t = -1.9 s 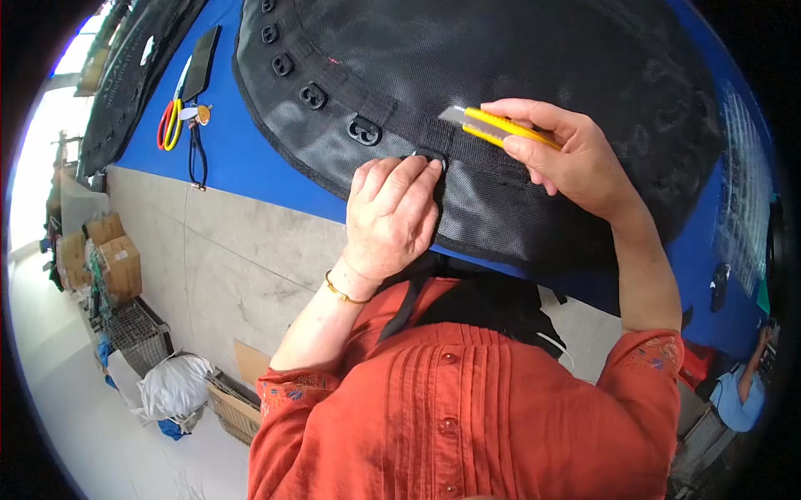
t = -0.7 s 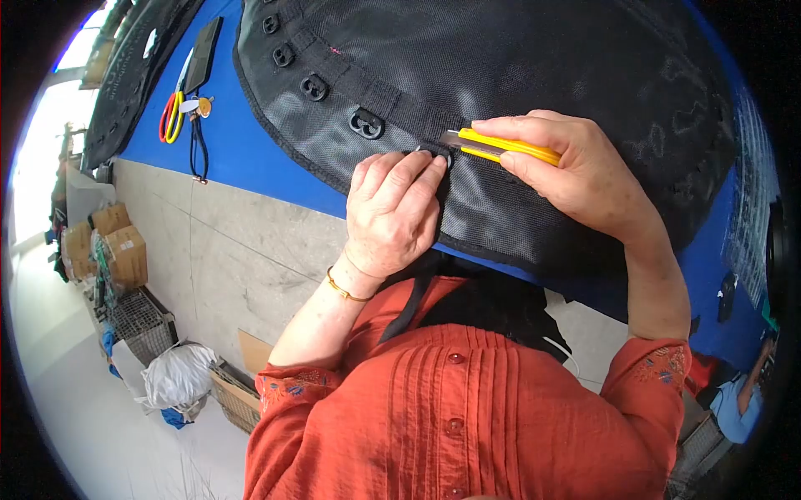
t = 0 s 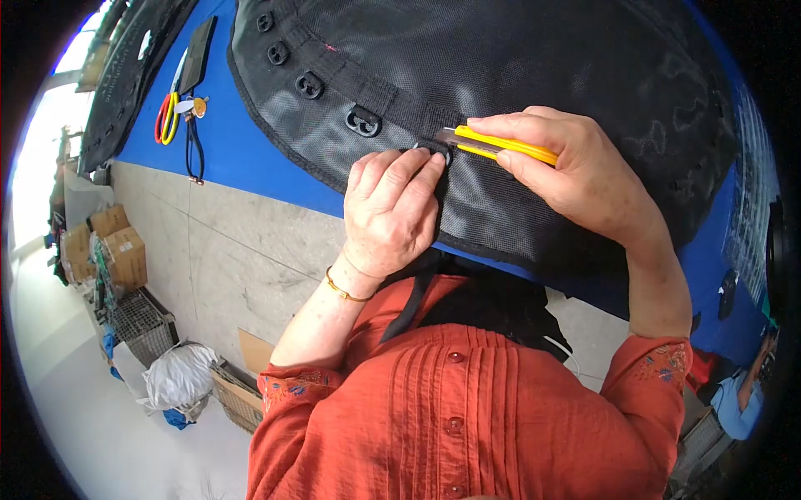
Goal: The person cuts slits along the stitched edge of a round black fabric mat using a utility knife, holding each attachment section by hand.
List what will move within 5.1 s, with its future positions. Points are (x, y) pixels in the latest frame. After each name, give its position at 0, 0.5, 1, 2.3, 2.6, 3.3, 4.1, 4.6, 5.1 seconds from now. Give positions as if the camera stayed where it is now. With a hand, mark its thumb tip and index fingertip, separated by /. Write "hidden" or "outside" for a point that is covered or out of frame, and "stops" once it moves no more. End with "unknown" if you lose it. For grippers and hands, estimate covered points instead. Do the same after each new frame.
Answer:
yellow utility knife: (504, 144) (510, 144) (520, 148) (503, 141) (500, 143) (506, 146) (514, 152) (521, 156) (499, 144)
right hand: (505, 156)/(480, 124) (509, 153)/(484, 125) (518, 156)/(496, 133) (502, 151)/(473, 122) (501, 152)/(472, 122) (510, 156)/(482, 126) (514, 161)/(496, 138) (523, 165)/(498, 137) (506, 153)/(473, 123)

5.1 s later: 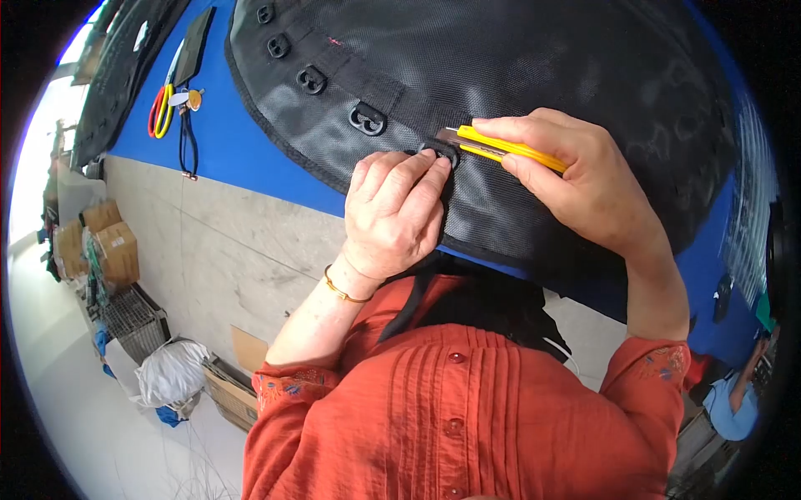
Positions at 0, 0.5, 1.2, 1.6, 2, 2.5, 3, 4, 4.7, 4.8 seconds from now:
yellow utility knife: (508, 146) (506, 146) (516, 152) (529, 151) (502, 146) (501, 146) (505, 148) (520, 160) (513, 163) (513, 162)
right hand: (515, 155)/(483, 124) (511, 154)/(481, 126) (516, 161)/(493, 133) (537, 161)/(507, 132) (508, 155)/(476, 124) (499, 156)/(476, 126) (512, 158)/(484, 129) (520, 183)/(509, 145) (526, 172)/(501, 144) (526, 172)/(501, 144)

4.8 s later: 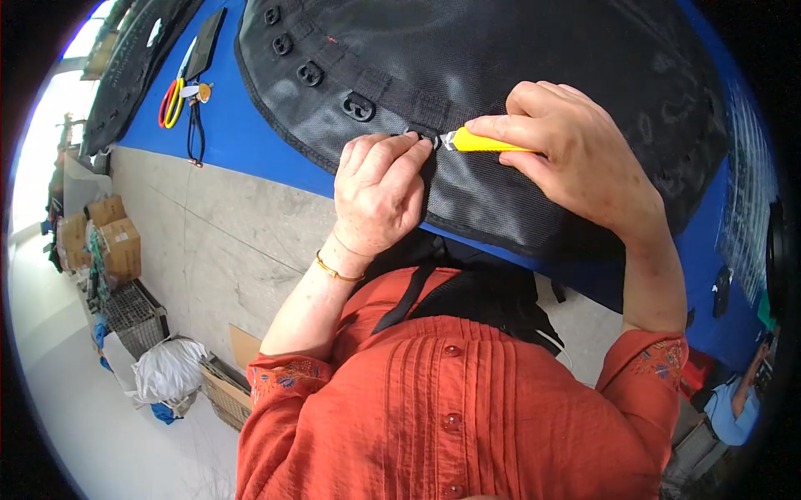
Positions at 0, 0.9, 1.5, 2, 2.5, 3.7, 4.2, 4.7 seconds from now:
yellow utility knife: (494, 142) (490, 140) (493, 143) (494, 143) (493, 141) (489, 135) (494, 126) (494, 139)

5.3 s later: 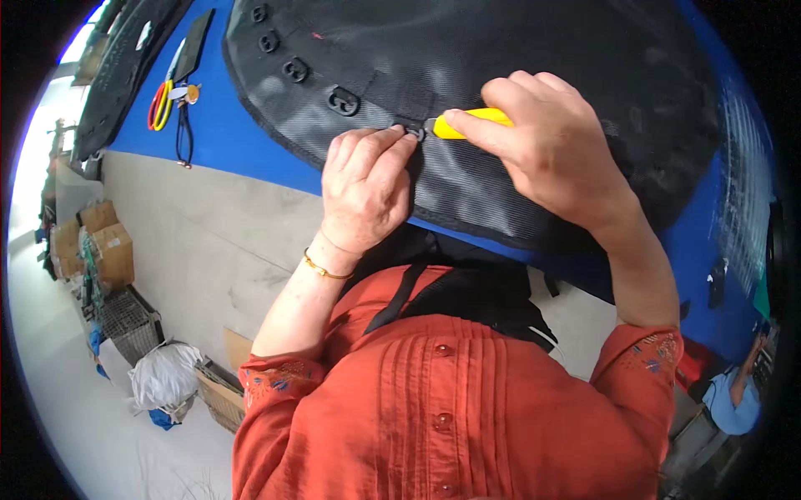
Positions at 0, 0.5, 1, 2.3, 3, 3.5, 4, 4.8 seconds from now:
yellow utility knife: (479, 120) (475, 124) (479, 129) (485, 130) (488, 132) (485, 133) (487, 134) (479, 139)
right hand: (489, 134)/(456, 119) (475, 141)/(456, 127) (487, 141)/(467, 119) (494, 149)/(463, 125) (493, 152)/(468, 121) (494, 154)/(464, 121) (492, 153)/(465, 123) (479, 158)/(469, 115)

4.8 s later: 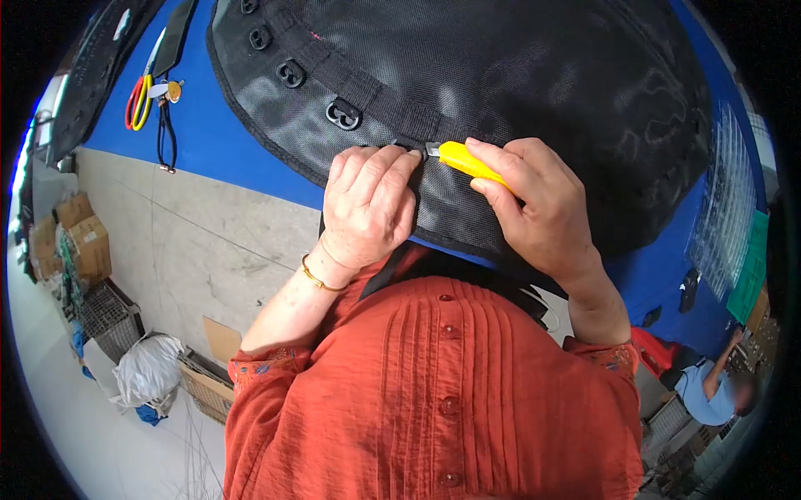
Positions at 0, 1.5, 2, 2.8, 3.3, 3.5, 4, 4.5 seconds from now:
right hand: (478, 183)/(474, 145) (479, 186)/(465, 143) (475, 184)/(460, 140) stops

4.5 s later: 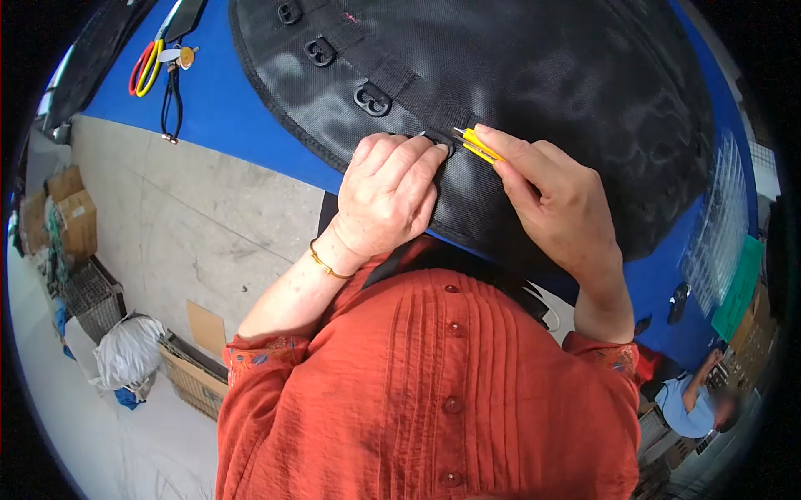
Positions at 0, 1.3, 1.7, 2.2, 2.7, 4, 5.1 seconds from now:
yellow utility knife: (497, 157) (492, 161) (494, 162) (540, 138) stops
left hand: (427, 178)/(443, 145) (424, 175)/(443, 144) (423, 176)/(442, 144) (418, 175)/(441, 148) (597, 355)/(607, 356) outside/(589, 492) unknown
right hand: (502, 164)/(482, 128) (495, 175)/(479, 136) (498, 173)/(483, 137) (533, 144)/(521, 110) (546, 123)/(521, 97) (543, 130)/(519, 99) (548, 120)/(522, 101)

